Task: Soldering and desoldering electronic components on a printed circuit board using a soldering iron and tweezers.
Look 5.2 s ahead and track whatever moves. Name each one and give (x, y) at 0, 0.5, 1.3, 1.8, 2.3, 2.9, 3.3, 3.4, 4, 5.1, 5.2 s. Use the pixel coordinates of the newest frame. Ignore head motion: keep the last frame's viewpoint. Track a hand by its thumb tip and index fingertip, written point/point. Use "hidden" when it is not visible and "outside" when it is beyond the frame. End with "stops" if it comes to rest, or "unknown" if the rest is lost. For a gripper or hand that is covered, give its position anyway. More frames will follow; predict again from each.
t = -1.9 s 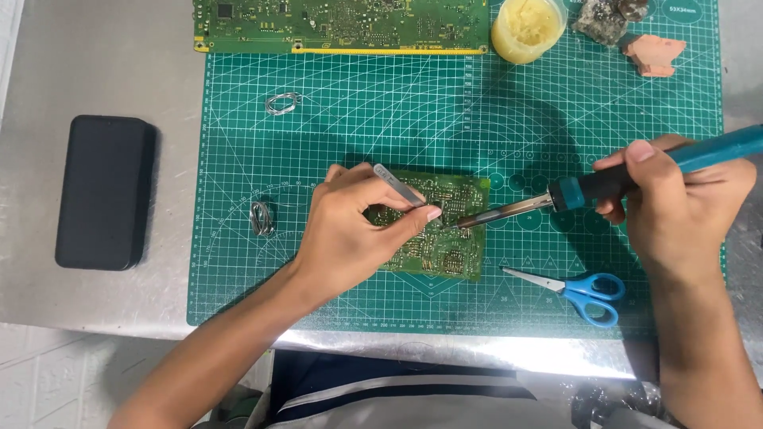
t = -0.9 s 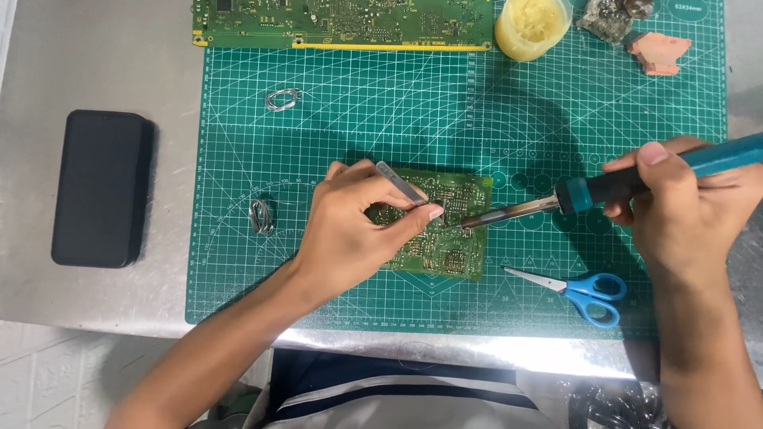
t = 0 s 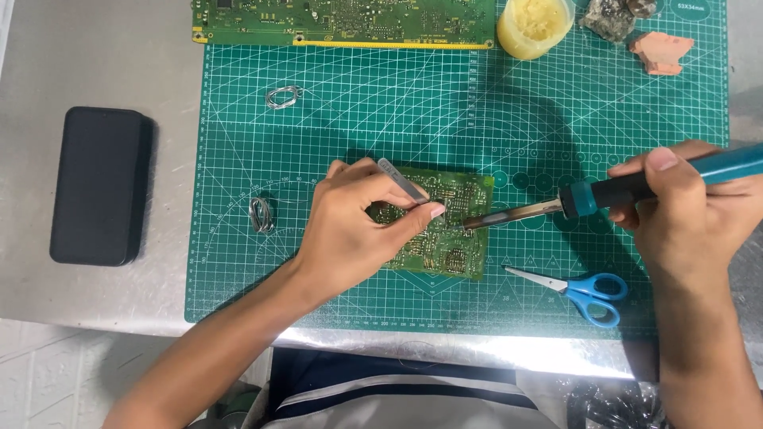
teal soldering iron: (610, 193) (610, 194) (608, 195) (617, 197) (609, 198) (609, 208) (609, 211) (610, 211) (619, 222) (635, 219) (635, 220)
right hand: (656, 152)/(623, 173) (659, 153)/(627, 177) (657, 151)/(623, 175) (667, 157)/(639, 181) (658, 157)/(627, 180) (659, 173)/(635, 189) (659, 175)/(634, 191) (659, 176)/(635, 192) (674, 193)/(649, 203) (694, 184)/(664, 201) (695, 183)/(663, 202)

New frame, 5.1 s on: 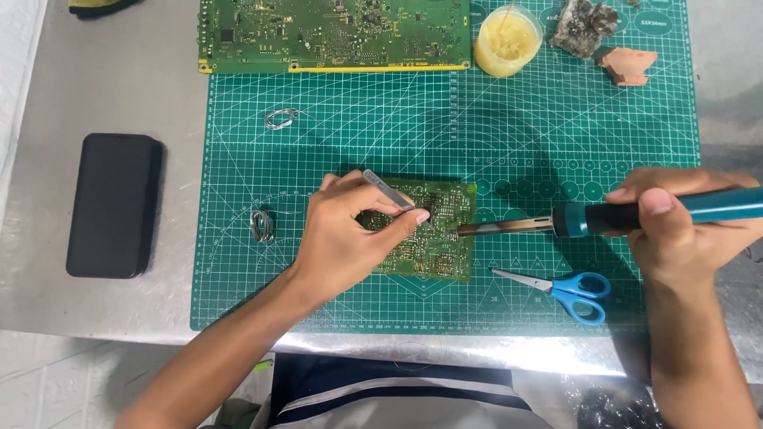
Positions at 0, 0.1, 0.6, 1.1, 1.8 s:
teal soldering iron: (602, 218) (602, 218) (624, 212) outside outside
metal tweezers: (397, 199) (398, 199) (388, 190) (319, 147) (329, 159)
left hand: (423, 218)/(406, 221) (424, 219)/(407, 222) (416, 215)/(401, 212) (339, 156)/(332, 186) (354, 168)/(353, 173)
right hand: (648, 183)/(628, 200) (649, 182)/(627, 201) (677, 179)/(658, 193) outside outside

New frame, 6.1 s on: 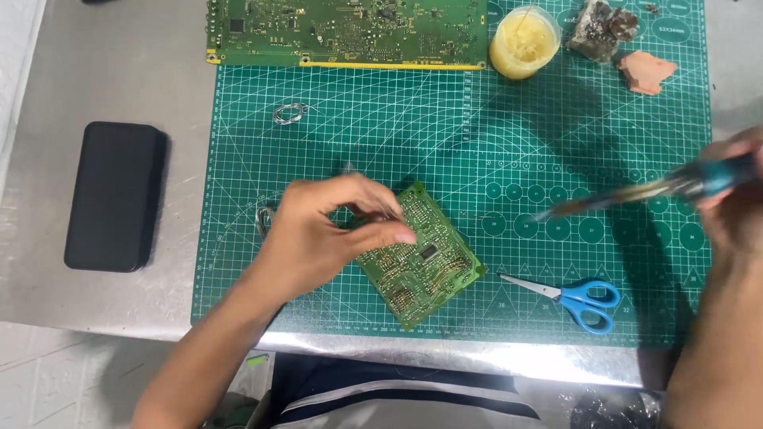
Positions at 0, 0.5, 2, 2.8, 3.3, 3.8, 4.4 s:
teal soldering iron: (733, 170) (598, 221) (630, 221) outside (756, 199) (728, 204) (629, 217)
metal tweezers: (374, 203) (378, 212) (372, 123) stops
left hand: (408, 248)/(401, 220) (410, 236)/(413, 218) (304, 171)/(291, 189) (460, 205)/(465, 204) (422, 366)/(406, 358) (345, 347)/(358, 335) (371, 302)/(382, 273)
right hand: (747, 157)/(747, 150) (608, 185)/(607, 201) (648, 196)/(636, 203) outside unknown

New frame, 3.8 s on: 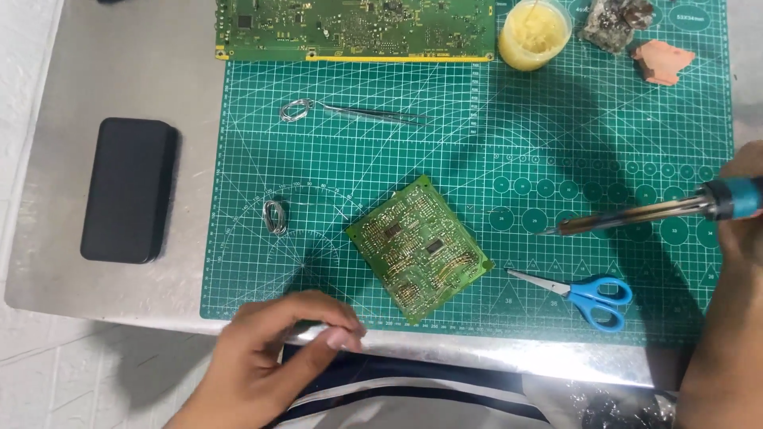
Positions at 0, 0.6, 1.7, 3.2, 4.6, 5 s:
teal soldering iron: (751, 197) (642, 209) (620, 215) (611, 242) (608, 245) (617, 255)
left hand: (344, 337)/(357, 325) (371, 293)/(383, 265) (405, 278)/(409, 274) (436, 252)/(433, 258) (436, 261)/(425, 280) (437, 264)/(417, 290)
right hand: (759, 186)/(754, 193) (657, 178)/(653, 187) (631, 185)/(635, 199) (624, 214)/(624, 220) (620, 217)/(627, 229) (606, 243)/(617, 246)

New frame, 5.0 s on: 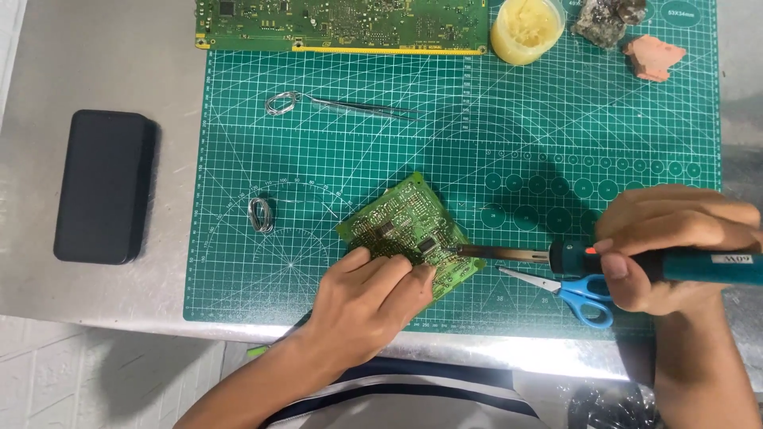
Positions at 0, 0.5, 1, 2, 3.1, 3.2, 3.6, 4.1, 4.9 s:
teal soldering iron: (606, 259) (607, 255) (604, 254) (601, 254) (687, 223) (685, 216) (673, 222) (634, 235) (615, 239)
left hand: (425, 267)/(404, 294) (423, 267)/(409, 287) (425, 267)/(402, 296) (422, 268)/(405, 289) (332, 145)/(343, 107) (285, 141)/(298, 72) (297, 220)/(306, 215) (412, 246)/(414, 256) (417, 247)/(415, 263)
right hand: (595, 246)/(606, 248) (607, 239)/(617, 239) (606, 241)/(611, 238) (603, 245)/(611, 239) (706, 209)/(702, 215) (707, 203)/(692, 194) (701, 206)/(691, 202) (646, 215)/(646, 216) (621, 221)/(629, 216)

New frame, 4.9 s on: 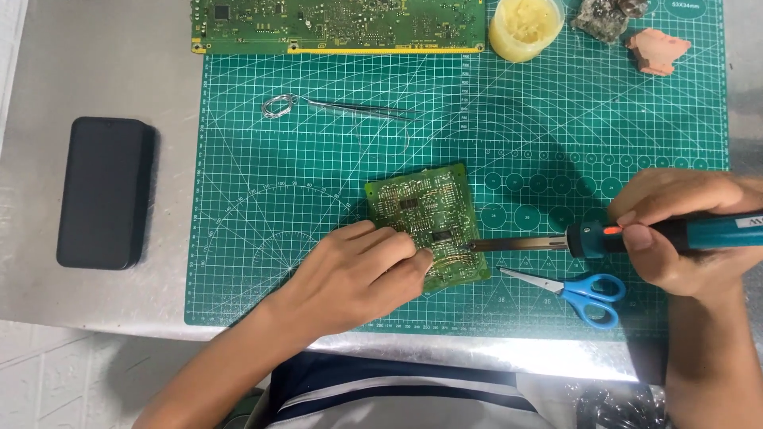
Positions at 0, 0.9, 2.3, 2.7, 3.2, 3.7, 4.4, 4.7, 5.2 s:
teal soldering iron: (620, 238) (618, 239) (618, 240) (626, 240) (618, 240) (618, 241) (661, 230) (666, 230) (672, 229)
left hand: (416, 249)/(414, 265) (416, 247)/(413, 267) (417, 245)/(407, 273) (419, 245)/(412, 271) (420, 247)/(412, 271) (425, 252)/(420, 265) (279, 208)/(275, 208) (329, 222)/(344, 213) (406, 152)/(385, 141)
right hand: (626, 220)/(634, 215) (625, 223)/(633, 219) (627, 225)/(630, 224) (638, 224)/(640, 222) (628, 223)/(633, 221) (627, 222)/(632, 220) (687, 215)/(676, 211) (697, 221)/(675, 207) (699, 215)/(681, 207)

